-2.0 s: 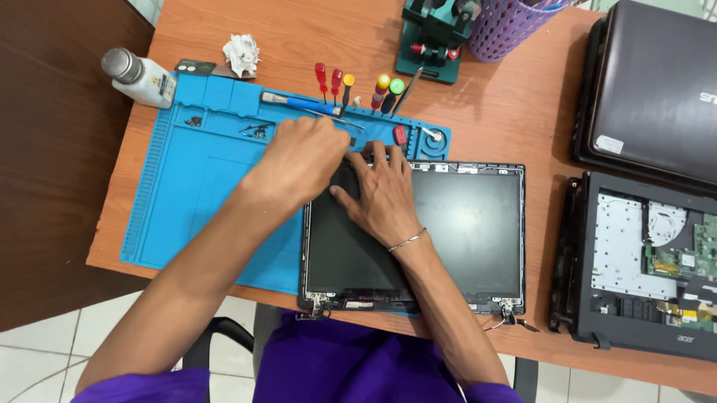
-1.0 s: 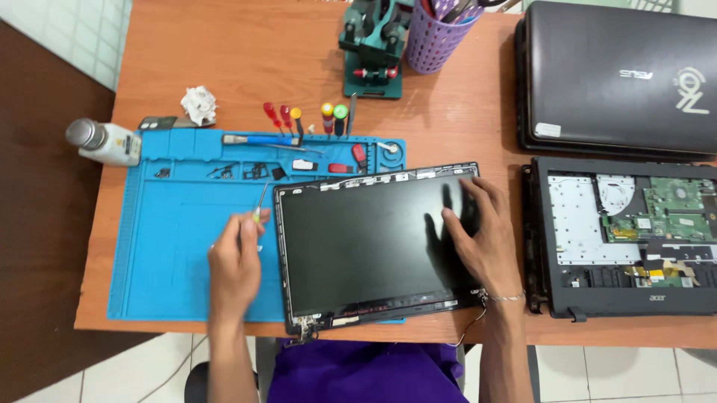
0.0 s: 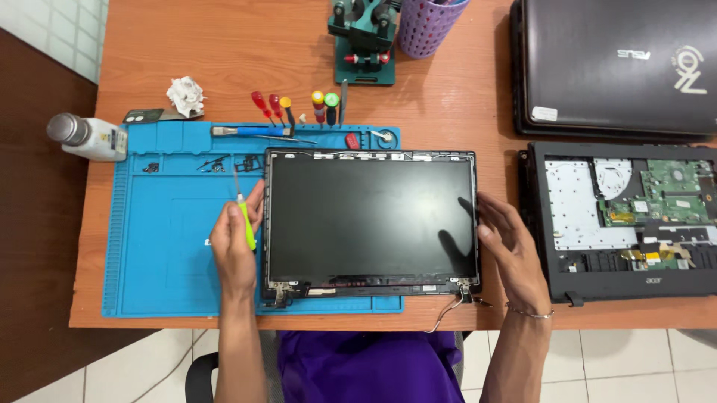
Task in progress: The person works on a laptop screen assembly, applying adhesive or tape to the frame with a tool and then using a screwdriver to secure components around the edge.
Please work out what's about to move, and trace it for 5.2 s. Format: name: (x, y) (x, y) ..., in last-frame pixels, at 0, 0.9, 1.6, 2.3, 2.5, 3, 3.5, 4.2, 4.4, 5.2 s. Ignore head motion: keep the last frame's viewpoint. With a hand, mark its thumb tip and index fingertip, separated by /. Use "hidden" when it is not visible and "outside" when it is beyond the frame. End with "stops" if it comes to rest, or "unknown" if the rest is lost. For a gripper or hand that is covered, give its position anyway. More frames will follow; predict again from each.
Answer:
lime-green screwdriver: (244, 213) (238, 267) (243, 294) (250, 289) (251, 289) hidden hidden hidden hidden hidden
left hand: (232, 205)/(255, 220) (235, 259)/(242, 267) (240, 302)/(237, 296) (251, 295)/(245, 288) (252, 294)/(248, 286) (263, 295)/(270, 286) (275, 288)/(271, 288) (272, 291)/(277, 279) (277, 285)/(274, 285) (267, 293)/(271, 282)
right hand: (477, 230)/(484, 197) (380, 265)/(386, 222) (304, 295)/(303, 287) (302, 293)/(307, 286) (301, 292)/(306, 285) (303, 292)/(305, 284) stops

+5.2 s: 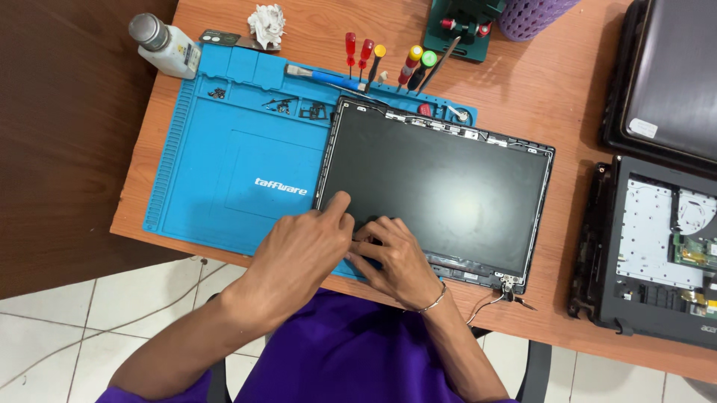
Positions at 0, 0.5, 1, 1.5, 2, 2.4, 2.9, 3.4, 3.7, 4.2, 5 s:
left hand: (314, 246)/(321, 236) (312, 242)/(316, 235) (317, 237)/(316, 237) (327, 236)/(311, 238) (308, 230)/(309, 226) (310, 252)/(321, 242) (306, 239)/(311, 234) (302, 245)/(312, 235) (319, 240)/(304, 243) (326, 239)/(306, 238) (281, 220)/(268, 216)
right hand: (349, 258)/(349, 249) (348, 256)/(347, 247) (348, 256)/(348, 247) (347, 255)/(346, 247) (346, 255)/(344, 244) (348, 255)/(346, 245) (347, 255)/(345, 244) (347, 256)/(346, 244) (346, 255)/(343, 242) (347, 254)/(345, 242) (347, 244)/(345, 228)

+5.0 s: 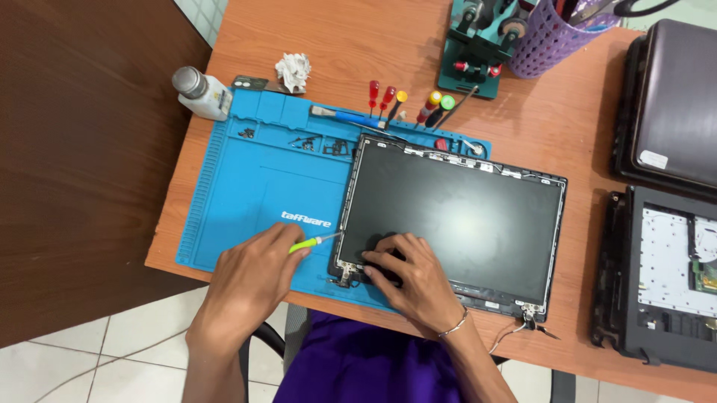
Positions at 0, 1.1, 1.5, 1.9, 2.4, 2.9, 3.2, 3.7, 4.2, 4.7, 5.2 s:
lime-green screwdriver: (311, 242) (225, 174) (222, 177) (219, 173) (211, 188) (256, 226) (286, 256) hidden hidden hidden hidden
left hand: (307, 250)/(294, 246) (222, 183)/(216, 180) (217, 187)/(214, 183) (217, 185)/(214, 182) (208, 199)/(203, 196) (250, 233)/(248, 226) (286, 256)/(280, 259) (315, 276)/(307, 279) (327, 289)/(335, 279) (340, 290)/(345, 273) (339, 287)/(343, 280)
right hand: (369, 271)/(367, 256) (276, 177)/(250, 143) (275, 174)/(253, 138) (272, 173)/(245, 140) (276, 181)/(255, 145) (320, 212)/(312, 196) (340, 249)/(333, 238) (364, 283)/(355, 273) (367, 283)/(359, 272) stops

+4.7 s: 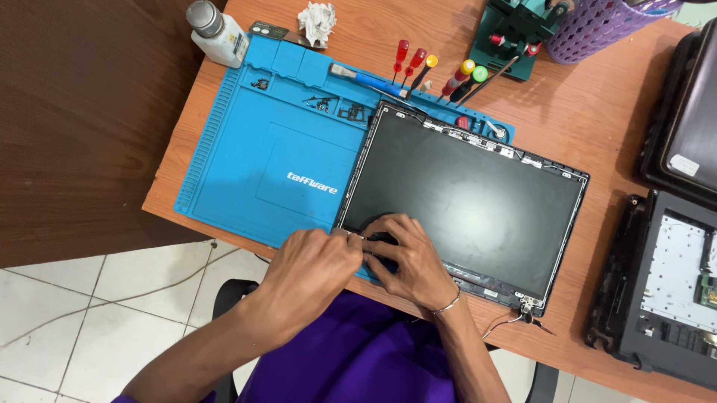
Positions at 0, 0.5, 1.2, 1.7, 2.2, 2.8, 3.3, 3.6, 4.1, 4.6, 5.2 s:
left hand: (342, 262)/(348, 246) (340, 259)/(345, 253) (342, 264)/(349, 251) (341, 266)/(350, 251) (332, 263)/(345, 251) (329, 260)/(342, 246) (326, 255)/(333, 249) (332, 259)/(338, 251) (328, 253)/(331, 244) (340, 250)/(328, 248) (337, 252)/(324, 248)

